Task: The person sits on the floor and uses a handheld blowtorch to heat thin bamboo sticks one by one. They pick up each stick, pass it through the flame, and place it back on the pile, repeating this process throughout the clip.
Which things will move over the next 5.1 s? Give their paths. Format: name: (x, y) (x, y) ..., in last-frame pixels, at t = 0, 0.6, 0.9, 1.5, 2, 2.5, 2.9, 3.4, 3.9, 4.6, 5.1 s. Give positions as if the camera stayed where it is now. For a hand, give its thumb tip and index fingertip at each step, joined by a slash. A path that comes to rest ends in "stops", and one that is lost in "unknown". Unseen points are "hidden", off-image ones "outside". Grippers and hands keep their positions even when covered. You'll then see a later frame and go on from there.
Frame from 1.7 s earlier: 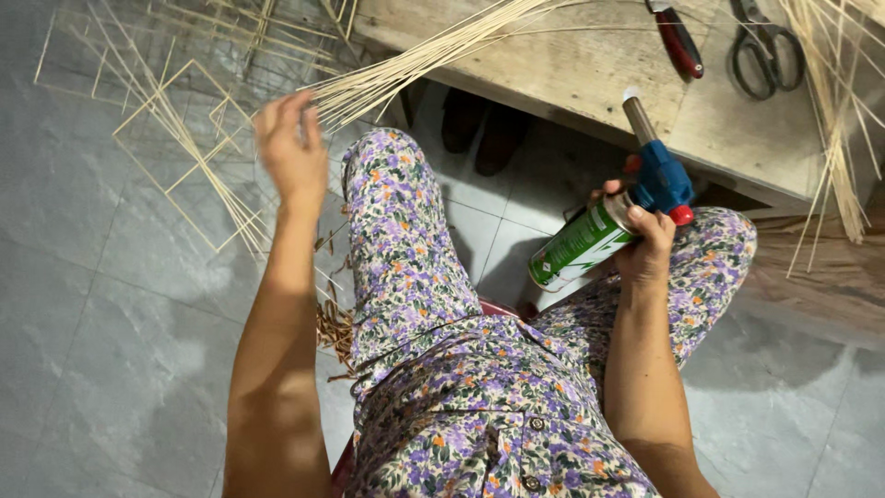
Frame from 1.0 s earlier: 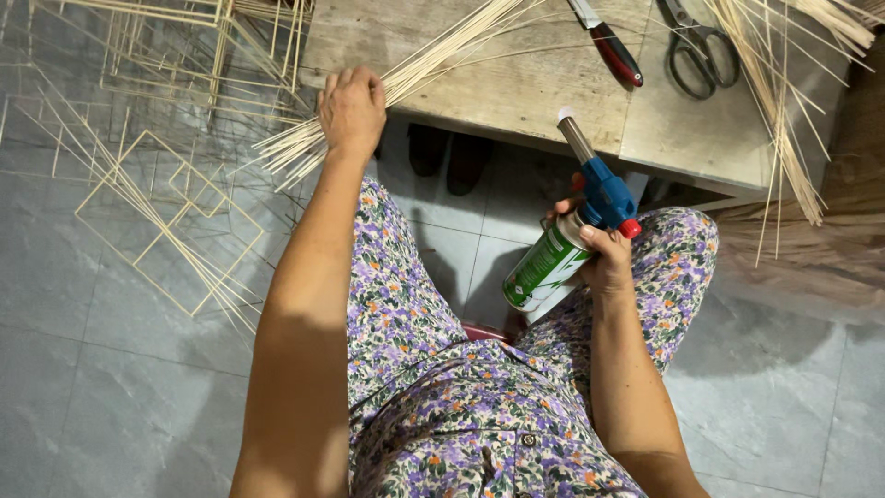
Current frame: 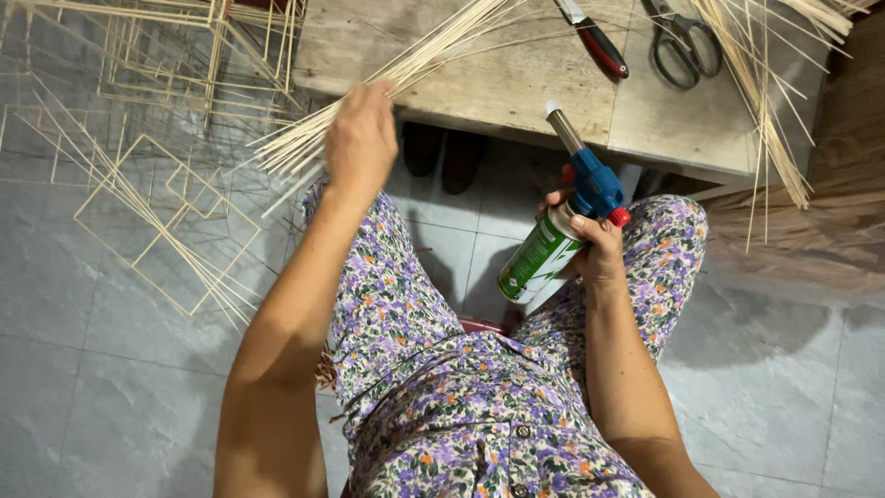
blue blowtorch on green gas can: (567, 223) (569, 225) (566, 225) (541, 253) (524, 264) (544, 247) (541, 245) (554, 225) (542, 233) (551, 221) (550, 224)
thin bamboo stick: hidden (511, 80) (512, 81) (571, 93) (571, 90) (531, 77) (525, 83) (513, 104) (508, 112) (502, 107) (499, 125)
left hand: (386, 104)/(389, 90) (373, 185)/(354, 161) (347, 220)/(334, 213) (401, 178)/(402, 168) (401, 179)/(395, 171) (374, 194)/(369, 185) (363, 207)/(358, 199) (343, 229)/(338, 222) (336, 237)/(331, 231) (357, 220)/(343, 192) (431, 180)/(433, 170)
right hand: (574, 221)/(571, 170) (576, 224)/(572, 168) (572, 224)/(567, 169) (549, 261)/(524, 203) (532, 275)/(501, 221) (551, 250)/(529, 193) (549, 246)/(528, 191) (559, 225)/(546, 171) (548, 230)/(532, 180) (553, 218)/(543, 170) (555, 224)/(542, 174)

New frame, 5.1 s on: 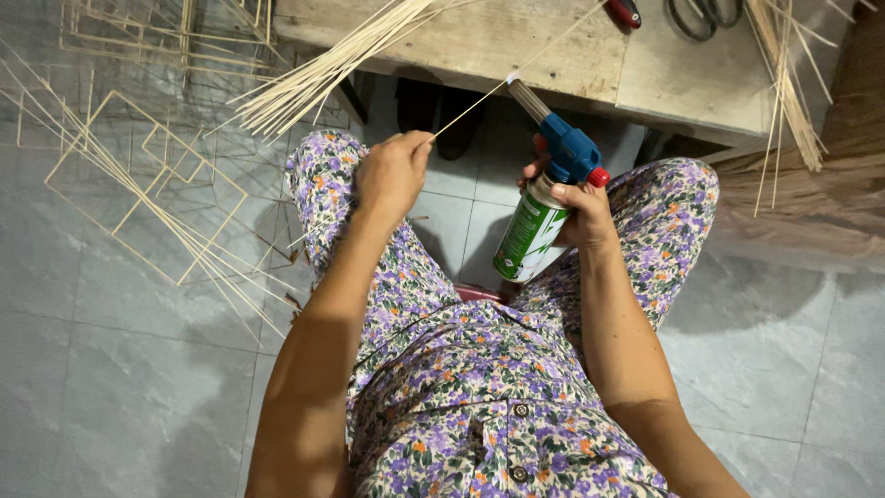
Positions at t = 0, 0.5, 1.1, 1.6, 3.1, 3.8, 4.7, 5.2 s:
blue blowtorch on green gas can: (550, 192) (546, 199) (565, 188) (575, 185) (625, 177) (636, 169) (584, 203) (590, 196)
thin bamboo stick: (498, 87) (478, 101) (464, 116) (438, 142) (433, 165) (431, 168) (446, 141) (447, 133)
left hand: (427, 146)/(429, 136) (403, 167)/(403, 156) (387, 183)/(388, 172) (367, 200)/(370, 186) (349, 231)/(352, 214) (348, 232)/(350, 214) (375, 197)/(379, 182) (377, 190)/(381, 178)
right hand: (556, 192)/(542, 140) (550, 197)/(535, 145) (572, 186)/(562, 132) (583, 183)/(575, 128) (639, 175)/(636, 121) (653, 166)/(652, 114) (593, 205)/(577, 145) (604, 195)/(591, 135)

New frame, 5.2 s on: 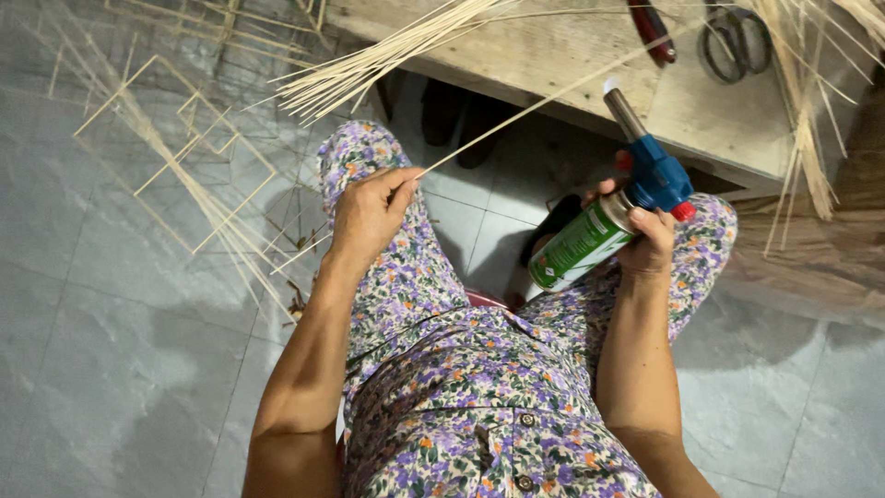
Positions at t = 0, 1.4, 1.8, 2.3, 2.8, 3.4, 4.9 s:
blue blowtorch on green gas can: (618, 214) (606, 217) (604, 225) (607, 226) (616, 222) (635, 222) (616, 221)
thin bamboo stick: hidden hidden hidden hidden hidden (501, 10) (534, 62)
left hand: (410, 182)/(415, 170) (286, 149)/(278, 130) (407, 68)/(407, 64) (448, 73)/(442, 70) (461, 60)/(454, 58) (473, 44)/(481, 15) (432, 158)/(441, 149)
right hand: (634, 215)/(626, 155) (621, 217)/(611, 159) (614, 231)/(604, 170) (615, 230)/(603, 171) (624, 226)/(611, 166) (645, 229)/(634, 161) (622, 232)/(609, 157)

